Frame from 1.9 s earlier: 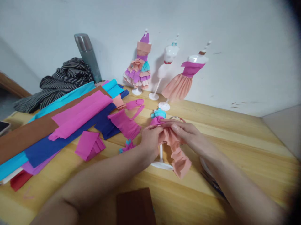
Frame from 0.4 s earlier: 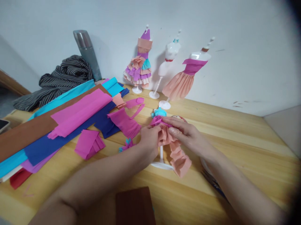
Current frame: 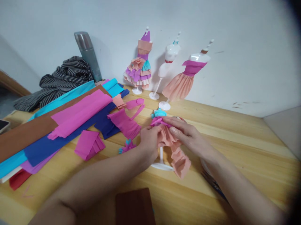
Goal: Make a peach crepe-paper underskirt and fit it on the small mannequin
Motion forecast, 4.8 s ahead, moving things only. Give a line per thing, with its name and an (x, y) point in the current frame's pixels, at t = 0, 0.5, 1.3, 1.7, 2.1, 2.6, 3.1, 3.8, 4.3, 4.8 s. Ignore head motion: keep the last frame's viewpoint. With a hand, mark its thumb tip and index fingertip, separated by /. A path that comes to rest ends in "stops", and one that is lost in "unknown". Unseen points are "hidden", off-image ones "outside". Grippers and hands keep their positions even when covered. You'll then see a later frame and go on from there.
left hand: (164, 128)/(163, 127) (164, 127)/(163, 126) (164, 125)/(164, 123) (163, 124)/(162, 121) (163, 120)/(163, 120) (163, 123)/(162, 120) unknown
right hand: (169, 128)/(160, 120) (171, 129)/(161, 120) (171, 133)/(161, 122) (171, 134)/(161, 123) (171, 134)/(161, 125) (171, 134)/(161, 124) (171, 134)/(161, 125) (170, 133)/(161, 124) (172, 132)/(162, 122) (175, 130)/(165, 117)

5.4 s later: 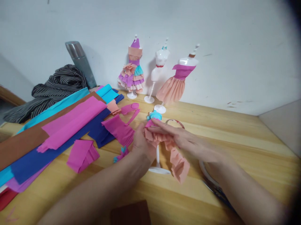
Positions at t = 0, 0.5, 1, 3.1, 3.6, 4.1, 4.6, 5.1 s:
left hand: (148, 121)/(154, 119) (147, 122)/(151, 121) (158, 128)/(158, 125) (149, 121)/(154, 116) unknown
right hand: (175, 135)/(155, 118) (190, 121)/(173, 115) (168, 139)/(163, 127) (166, 128)/(150, 117) (171, 130)/(157, 116) (178, 125)/(167, 121) (174, 130)/(164, 123) (173, 130)/(164, 118)

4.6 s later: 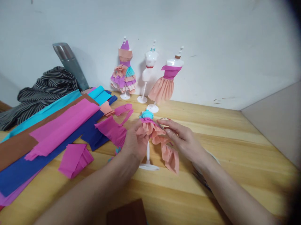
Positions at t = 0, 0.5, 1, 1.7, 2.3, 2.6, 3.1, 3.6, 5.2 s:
small mannequin with turquoise top and magenta skirt: (148, 126) (148, 126) (147, 127) (150, 127) (155, 129) (155, 129) (153, 129) (155, 133) (153, 136)
pleated peach crepe-paper strip: (161, 138) (161, 137) (160, 138) (159, 142) (159, 147) (159, 148) (155, 145) (156, 149) (153, 150)
left hand: (144, 121)/(144, 119) (143, 122)/(145, 118) (140, 120)/(142, 119) (138, 120)/(148, 117) (146, 125)/(150, 128) (152, 130)/(152, 130) (151, 137)/(143, 135) (150, 137)/(154, 144) (153, 135)/(153, 133)
right hand: (165, 129)/(156, 122) (164, 128)/(155, 117) (168, 122)/(160, 114) (164, 135)/(165, 138) (165, 160)/(168, 164) (155, 177)/(150, 169) (147, 174)/(141, 166) (142, 184)/(136, 179) (162, 132)/(156, 130)

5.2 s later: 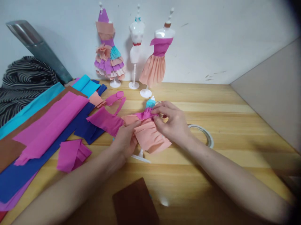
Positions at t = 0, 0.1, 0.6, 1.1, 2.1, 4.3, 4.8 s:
pleated peach crepe-paper strip: (149, 134) (148, 133) (151, 131) (147, 134) (152, 130) (152, 126) (152, 127)
left hand: (147, 120)/(147, 118) (148, 124)/(146, 119) stops
right hand: (156, 115)/(150, 114) (157, 116)/(149, 114) (151, 115)/(152, 116) (145, 121)/(140, 119) (146, 110)/(146, 115) stops

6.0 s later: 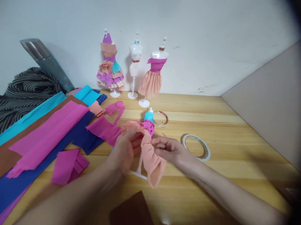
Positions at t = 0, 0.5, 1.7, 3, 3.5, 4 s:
pleated peach crepe-paper strip: (148, 148) (144, 151) (142, 150) (145, 149) (147, 143) (146, 144)
left hand: (139, 123)/(141, 131) (147, 130)/(146, 136) (149, 136)/(147, 137) unknown
right hand: (152, 150)/(148, 145) (152, 153)/(143, 143) (151, 142)/(155, 143) (155, 131)/(154, 136) (153, 133)/(155, 136) (155, 130)/(159, 136)

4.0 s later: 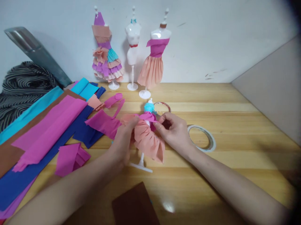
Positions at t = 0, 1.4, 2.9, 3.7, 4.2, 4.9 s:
pleated peach crepe-paper strip: (146, 137) (149, 132) (152, 132) (142, 132) (141, 134) (138, 133)
left hand: (142, 116)/(146, 120) (151, 128)/(151, 119) (153, 119)/(160, 118) (141, 120)/(142, 118) (140, 122)/(143, 122) (137, 120)/(140, 119)
right hand: (155, 122)/(160, 128) (157, 121)/(150, 117) (156, 122)/(150, 120) (156, 120)/(156, 118) (152, 139)/(150, 139) (147, 144)/(137, 145)

